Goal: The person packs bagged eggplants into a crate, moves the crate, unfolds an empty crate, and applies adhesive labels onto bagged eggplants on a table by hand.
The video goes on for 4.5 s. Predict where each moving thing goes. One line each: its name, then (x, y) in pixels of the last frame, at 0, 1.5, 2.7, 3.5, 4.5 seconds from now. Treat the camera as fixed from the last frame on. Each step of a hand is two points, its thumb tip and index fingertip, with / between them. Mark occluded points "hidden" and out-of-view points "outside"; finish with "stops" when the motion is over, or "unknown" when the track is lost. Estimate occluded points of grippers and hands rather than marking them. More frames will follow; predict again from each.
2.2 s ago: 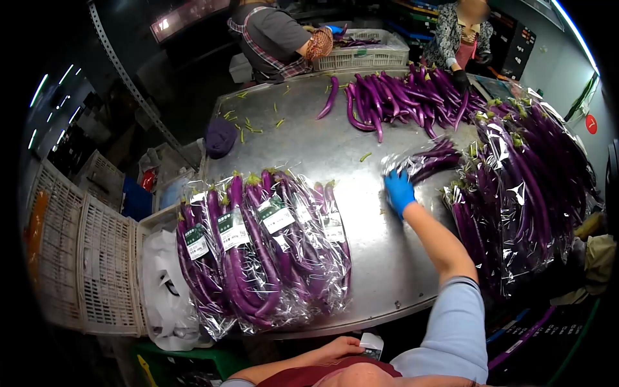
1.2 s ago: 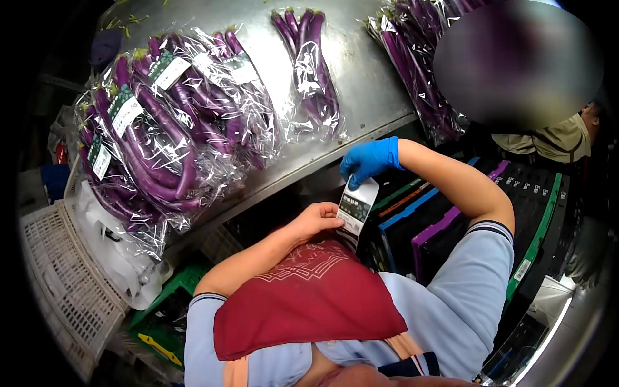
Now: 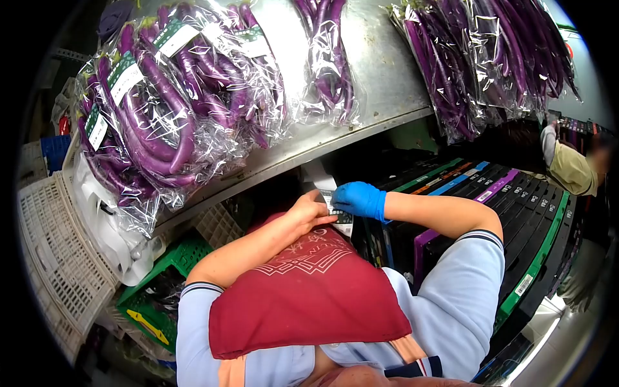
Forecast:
green and white label: hidden hidden (343, 205) outside (291, 17)
left hand: (328, 213)/(322, 190) (331, 202)/(324, 190) (335, 207)/(340, 201) (334, 210)/(336, 207) (334, 198)/(336, 195)
right hand: (337, 210)/(339, 205) (338, 199)/(339, 193) (342, 197)/(340, 194) (339, 9)/(340, 8) (351, 174)/(347, 167)

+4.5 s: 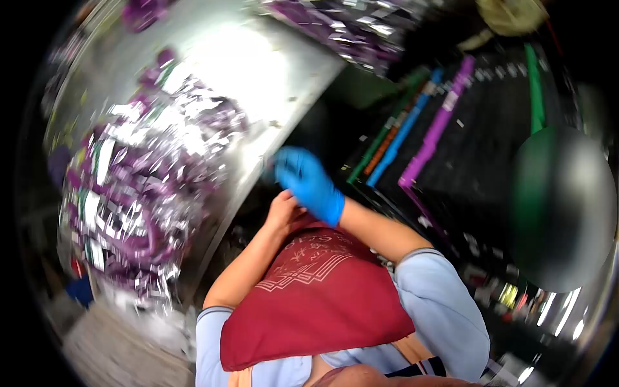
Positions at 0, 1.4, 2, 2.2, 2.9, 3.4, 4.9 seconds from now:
clear bag of eggplants: hidden hidden hidden hidden hidden outside (242, 57)
strip of adhesive labels: hidden (478, 297) (412, 227) (391, 223) (298, 232) (312, 186) (288, 176)
left hand: (301, 194)/(303, 190) (470, 298)/(472, 286) (453, 216)/(463, 202) (405, 200)/(413, 184) (282, 223)/(292, 212) (304, 178)/(308, 178) (280, 169)/(287, 168)
right hand: (279, 170)/(273, 166) (501, 310)/(505, 306) (398, 270)/(399, 259) (392, 252)/(395, 235) (331, 61)/(323, 74) outside (265, 65)/(262, 68)

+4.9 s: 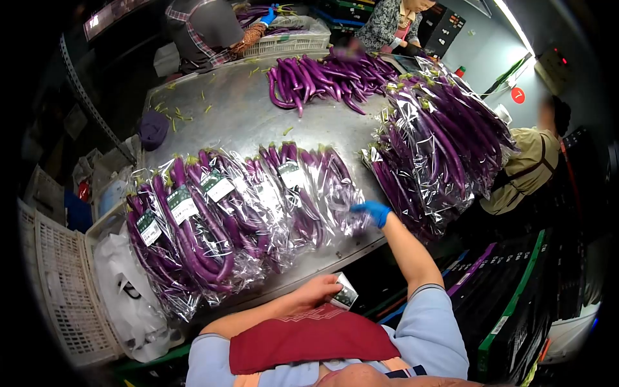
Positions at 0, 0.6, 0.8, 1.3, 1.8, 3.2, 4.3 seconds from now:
strip of adhesive labels: (343, 292) (350, 272) (353, 275) (341, 291) (341, 281) (345, 269) (345, 274)
green and white label: hidden hidden hidden hidden hidden (341, 264) (331, 178)
left hand: (342, 286)/(344, 287) (339, 271)/(346, 270) (339, 286)/(344, 283) (336, 283)/(341, 283) (335, 277)/(339, 276) (337, 265)/(342, 265) (337, 271)/(342, 271)
right hand: (353, 208)/(349, 208) (342, 255)/(338, 252) (350, 252)/(349, 250) (338, 281)/(342, 277) (343, 268)/(343, 264) (345, 261)/(343, 260) (341, 188)/(337, 182)

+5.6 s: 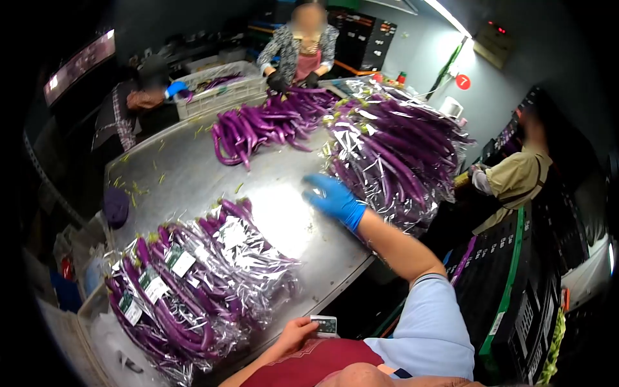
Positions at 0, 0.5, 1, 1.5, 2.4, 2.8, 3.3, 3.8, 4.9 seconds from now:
clear bag of eggplants: hidden (409, 101) (400, 69) (299, 210) (293, 240) (293, 240) (293, 240) (293, 240) (311, 224)
strip of adhesive labels: (324, 326) (333, 315) (335, 318) (324, 334) (325, 331) (321, 341) (325, 331) (329, 317) (329, 323)
green and white label: hidden hidden hidden hidden hidden hidden (323, 326) (318, 260) (295, 206)
left hand: (316, 324)/(322, 324) (326, 312)/(330, 312) (329, 315)/(333, 316) (316, 331)/(323, 329) (321, 341)/(327, 339) (317, 335)/(320, 336) (322, 328)/(324, 330) (325, 328)/(329, 328) (326, 322)/(330, 322)
right hand: (306, 194)/(306, 180) (437, 125)/(443, 117) (433, 83)/(439, 77) (317, 220)/(322, 212) (321, 303)/(313, 290) (316, 332)/(320, 328) (323, 322)/(323, 320) (321, 244)/(320, 245) (320, 233)/(315, 218)

